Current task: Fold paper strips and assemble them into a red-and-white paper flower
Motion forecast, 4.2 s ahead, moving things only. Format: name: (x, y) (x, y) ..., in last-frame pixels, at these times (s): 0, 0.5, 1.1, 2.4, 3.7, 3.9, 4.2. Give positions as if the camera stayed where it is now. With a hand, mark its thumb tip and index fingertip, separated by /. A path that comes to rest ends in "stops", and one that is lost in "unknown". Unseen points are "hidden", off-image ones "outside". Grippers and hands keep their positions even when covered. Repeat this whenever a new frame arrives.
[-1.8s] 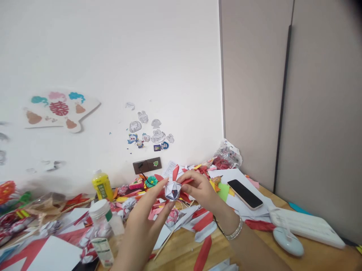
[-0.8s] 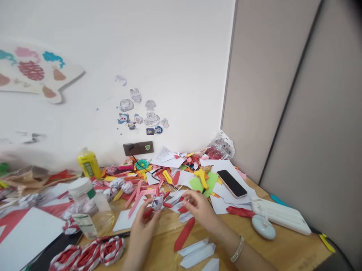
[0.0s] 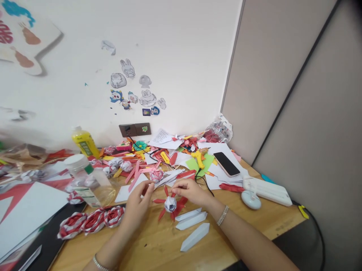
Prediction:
red-and-white paper flower: (170, 204) (176, 207) (166, 190) (162, 195) (169, 202) stops
left hand: (157, 186)/(159, 186) (174, 198)/(174, 201) (164, 193)/(160, 195) unknown
right hand: (172, 190)/(171, 193) (170, 186)/(169, 187) (173, 184)/(172, 181) (168, 187)/(168, 189) (167, 195)/(169, 192) stops

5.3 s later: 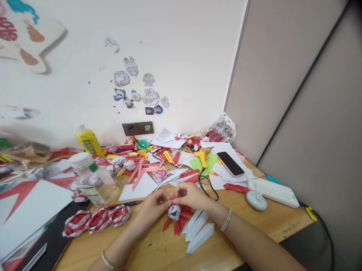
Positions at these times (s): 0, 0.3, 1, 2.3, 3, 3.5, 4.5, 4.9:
left hand: (175, 200)/(170, 204) (173, 198)/(173, 201) (171, 198)/(172, 200) (173, 205)/(170, 203) (170, 195)/(172, 193) (172, 199)/(169, 199) stops
right hand: (171, 204)/(177, 199) (172, 201)/(174, 199) (174, 202)/(175, 204) (172, 204)/(175, 208) (171, 203)/(171, 202) (171, 202)/(170, 203) (170, 201)/(164, 205) (172, 201)/(162, 204)

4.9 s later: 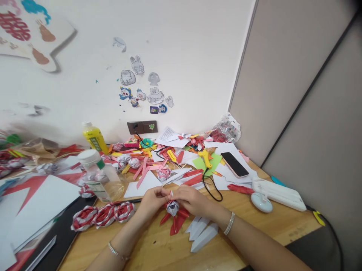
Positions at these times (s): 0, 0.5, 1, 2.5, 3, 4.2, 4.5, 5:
red-and-white paper flower: (173, 208) (172, 207) (172, 203) (177, 201) (177, 202) (178, 209) (178, 208) (178, 211)
left hand: (175, 196)/(170, 196) (174, 195)/(170, 196) (172, 190)/(168, 192) (176, 191)/(171, 191) (175, 196)/(171, 196) (177, 202)/(176, 199) (178, 199)/(171, 200) (178, 203)/(175, 202)
right hand: (176, 200)/(167, 202) (177, 199)/(166, 202) (177, 196)/(170, 196) (176, 193)/(178, 190) (176, 196)/(176, 198) (176, 200)/(182, 197) (178, 199)/(182, 198) (177, 202)/(179, 200)

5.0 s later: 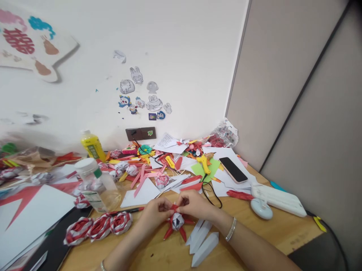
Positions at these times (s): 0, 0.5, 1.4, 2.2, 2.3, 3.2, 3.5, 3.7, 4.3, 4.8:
red-and-white paper flower: (177, 221) (176, 222) (175, 220) (172, 217) (171, 218) (172, 219) (171, 218) (171, 219) (171, 212) (175, 206)
left hand: (177, 211)/(173, 211) (175, 214)/(172, 214) (175, 204)/(177, 208) (173, 201)/(170, 205) (173, 201)/(169, 206) (174, 203)/(171, 207) (172, 201)/(169, 206) (172, 201)/(169, 205) (170, 198)/(167, 202) (171, 193)/(170, 199)
right hand: (176, 211)/(177, 209) (177, 213)/(176, 211) (175, 209)/(171, 211) (175, 208)/(165, 211) (176, 208)/(165, 213) (175, 209)/(165, 211) (172, 209)/(166, 213) (172, 210)/(165, 213) (174, 201)/(168, 200) (175, 196)/(175, 192)

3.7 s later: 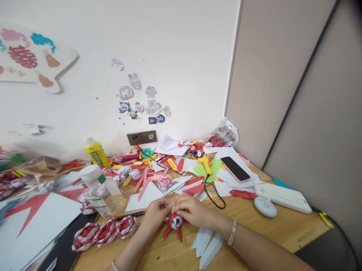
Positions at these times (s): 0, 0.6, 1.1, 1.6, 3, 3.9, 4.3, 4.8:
red-and-white paper flower: (175, 221) (175, 214) (179, 208) (178, 209) (178, 217) (180, 216) (179, 218) (179, 222)
left hand: (175, 203)/(173, 207) (174, 200)/(171, 205) (174, 195)/(174, 201) (176, 201)/(175, 198) (178, 204)/(175, 207) (177, 205)/(177, 205) (179, 208)/(178, 208) (179, 214)/(176, 215)
right hand: (176, 212)/(169, 215) (178, 203)/(171, 203) (178, 198)/(178, 194) (177, 200)/(178, 198) (177, 207)/(182, 204) (178, 203)/(176, 205) (179, 209)/(176, 205) (180, 214)/(176, 210)

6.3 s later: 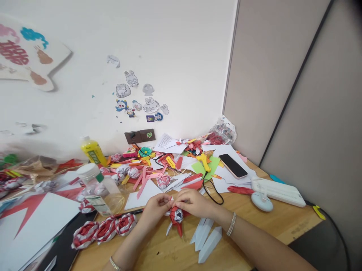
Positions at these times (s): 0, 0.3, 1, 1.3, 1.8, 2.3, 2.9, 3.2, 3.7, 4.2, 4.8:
red-and-white paper flower: (176, 215) (177, 216) (177, 214) (175, 213) (178, 200) (177, 203) (175, 203) (175, 205) (175, 207) (175, 208) (176, 215)
left hand: (176, 201)/(173, 202) (177, 201)/(173, 203) (176, 200)/(172, 202) (175, 198)/(171, 200) (173, 193)/(169, 194) (174, 194)/(172, 193) (172, 197)/(172, 194) (173, 197)/(171, 195) (173, 198)/(171, 197) (174, 198)/(173, 198) (176, 203)/(172, 205)
right hand: (175, 205)/(172, 211) (175, 205)/(173, 211) (175, 204)/(178, 212) (174, 205)/(177, 213) (178, 191)/(178, 190) (176, 195)/(175, 191) (176, 196)/(175, 194) (175, 196)/(175, 194) (176, 198)/(176, 196) (177, 200)/(176, 196) (175, 204)/(177, 199)

